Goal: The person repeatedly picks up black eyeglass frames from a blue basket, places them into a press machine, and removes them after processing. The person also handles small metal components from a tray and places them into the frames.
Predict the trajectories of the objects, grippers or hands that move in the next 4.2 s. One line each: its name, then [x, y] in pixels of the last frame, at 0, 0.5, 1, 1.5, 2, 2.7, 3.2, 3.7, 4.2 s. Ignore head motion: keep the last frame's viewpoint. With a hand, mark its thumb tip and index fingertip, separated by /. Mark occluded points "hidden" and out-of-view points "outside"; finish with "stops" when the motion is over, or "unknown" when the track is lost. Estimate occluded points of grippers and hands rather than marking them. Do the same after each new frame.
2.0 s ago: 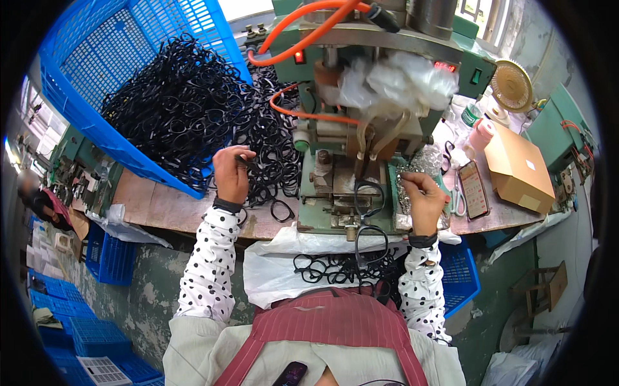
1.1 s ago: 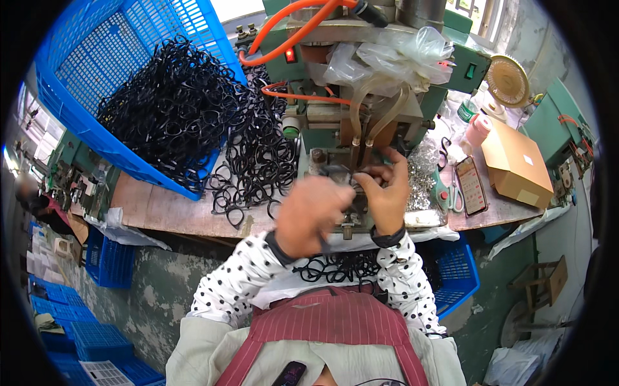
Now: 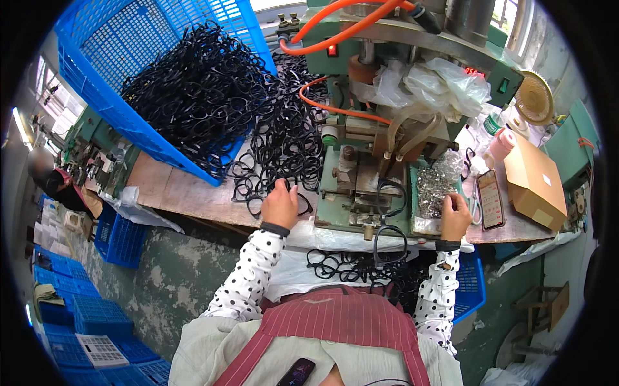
black eyeglass frame: [391, 222] [391, 222] [391, 224] [361, 239] hidden hidden hidden hidden hidden
black eyeglass frame: [294, 198] [299, 199] [374, 193] [342, 199] [331, 124] [328, 124] [330, 133] [326, 126] [336, 168]
left hand: [296, 186]/[284, 183] [294, 178]/[293, 184] [387, 232]/[402, 212] [353, 204]/[354, 188] [330, 130]/[333, 125] [329, 128]/[335, 123] [336, 140]/[336, 132] [329, 131]/[330, 126] [345, 167]/[345, 153]
right hand: [448, 197]/[449, 194] [440, 191]/[442, 188] [397, 182]/[399, 171] [431, 196]/[436, 193] [446, 193]/[447, 189] [384, 177]/[403, 160] [378, 171]/[415, 148] [377, 177]/[414, 152] [378, 174]/[419, 148]

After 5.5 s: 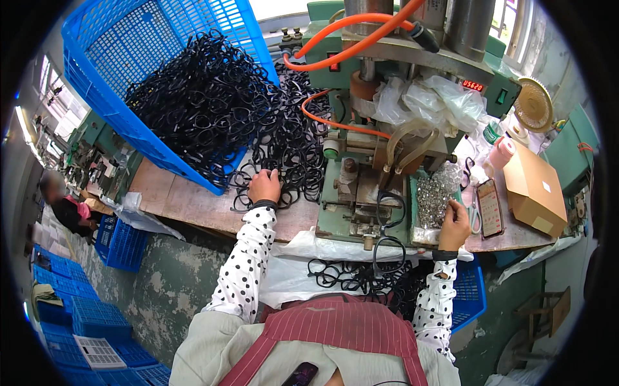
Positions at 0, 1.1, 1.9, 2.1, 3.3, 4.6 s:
black eyeglass frame: [270, 178] [378, 247] [390, 234] [390, 234] [390, 234] hidden
black eyeglass frame: hidden hidden hidden hidden [283, 192] [381, 243]
left hand: [275, 169]/[268, 172] [384, 257]/[402, 245] [384, 249]/[404, 236] [281, 152]/[283, 148] [278, 163]/[284, 177] [377, 247]/[391, 231]
right hand: [450, 206]/[451, 202] [387, 186]/[409, 166] [442, 203]/[445, 202] [445, 203]/[448, 201] [446, 203]/[448, 198] [410, 185]/[426, 167]

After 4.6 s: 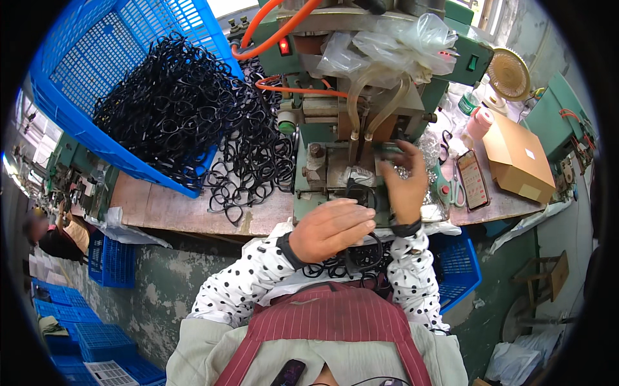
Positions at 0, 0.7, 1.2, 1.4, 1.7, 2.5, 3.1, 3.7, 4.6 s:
black eyeglass frame: [363, 227] [371, 216] [368, 216] [368, 216] [368, 216] hidden hidden hidden hidden
black eyeglass frame: hidden hidden hidden hidden [269, 136] [364, 224] [372, 215] [373, 215] [369, 234]
black eyeglass frame: hidden hidden hidden hidden hidden hidden hidden [233, 208] [352, 191]
left hand: [356, 232]/[368, 215] [353, 229]/[368, 215] [251, 154]/[257, 150] [252, 156]/[259, 154] [266, 144]/[266, 138] [361, 230]/[376, 217] [364, 229]/[380, 215] [240, 207]/[239, 201] [363, 224]/[378, 208]
right hand: [385, 164]/[401, 145] [426, 181]/[429, 182] [428, 182]/[429, 178] [422, 180]/[423, 174] [395, 175]/[402, 160] [379, 166]/[398, 144] [420, 182]/[423, 179] [428, 182]/[430, 178] [365, 173]/[380, 154]

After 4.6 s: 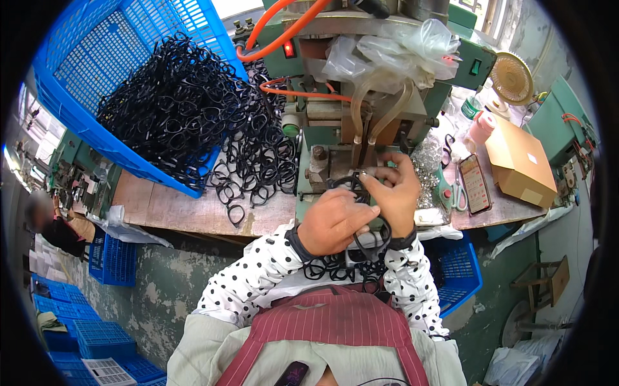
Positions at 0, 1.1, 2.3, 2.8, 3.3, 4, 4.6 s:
black eyeglass frame: [352, 193] [369, 218] [368, 221] hidden hidden hidden hidden
black eyeglass frame: hidden hidden [351, 190] [362, 237] [367, 217] stops
left hand: [363, 227]/[378, 210] [357, 231]/[374, 217] [351, 218]/[371, 207] [361, 243]/[378, 233] [357, 228]/[381, 217] [306, 203]/[311, 192] [258, 150]/[258, 150]
right hand: [365, 175]/[380, 156] [420, 184]/[424, 184] [388, 180]/[388, 171] [362, 171]/[381, 151] [422, 188]/[429, 181] [428, 183]/[430, 180] [412, 179]/[414, 172]

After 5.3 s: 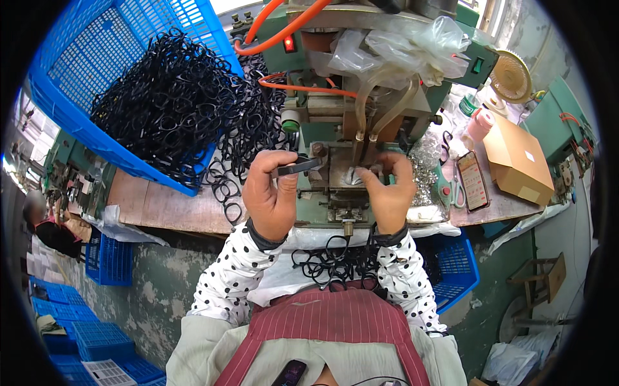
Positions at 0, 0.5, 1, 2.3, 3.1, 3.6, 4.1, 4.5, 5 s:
black eyeglass frame: [298, 167] [302, 137] [365, 215] [365, 216] hidden hidden hidden hidden hidden
black eyeglass frame: hidden hidden hidden [273, 163] [303, 190] [303, 132] [365, 214] stops
left hand: [291, 165]/[287, 155] [304, 149]/[302, 140] [363, 229]/[378, 215] [278, 170]/[269, 159] [311, 181]/[307, 166] [305, 141]/[308, 132] [361, 226]/[381, 215] [363, 228]/[380, 216] [276, 177]/[267, 174]
right hand: [361, 172]/[377, 158] [348, 168]/[378, 141] [426, 188]/[434, 183] [413, 177]/[414, 173] [362, 169]/[379, 146] [358, 166]/[382, 141] [424, 174]/[434, 167] [422, 180]/[424, 180] [430, 179]/[430, 177]

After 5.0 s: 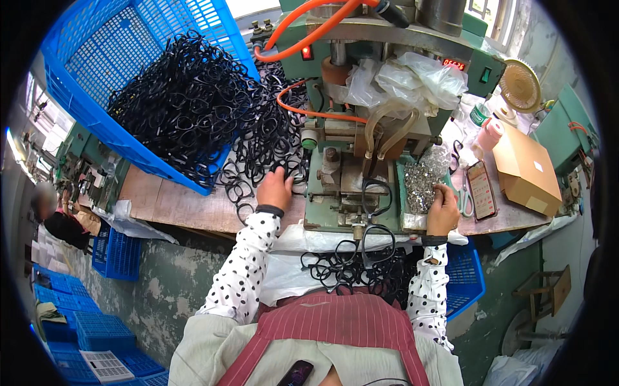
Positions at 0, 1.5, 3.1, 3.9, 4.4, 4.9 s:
black eyeglass frame: [284, 174] [372, 231] [376, 222] hidden hidden hidden
black eyeglass frame: hidden hidden [270, 158] [359, 225] [378, 222] [379, 221]
left hand: [290, 180]/[281, 177] [364, 232]/[385, 223] [276, 167]/[279, 162] [352, 228]/[370, 219] [369, 230]/[390, 220] [280, 188]/[287, 180]
right hand: [439, 188]/[440, 186] [414, 171]/[431, 156] [423, 187]/[424, 184] [377, 173]/[397, 151] [425, 193]/[431, 189] [433, 188]/[434, 185]

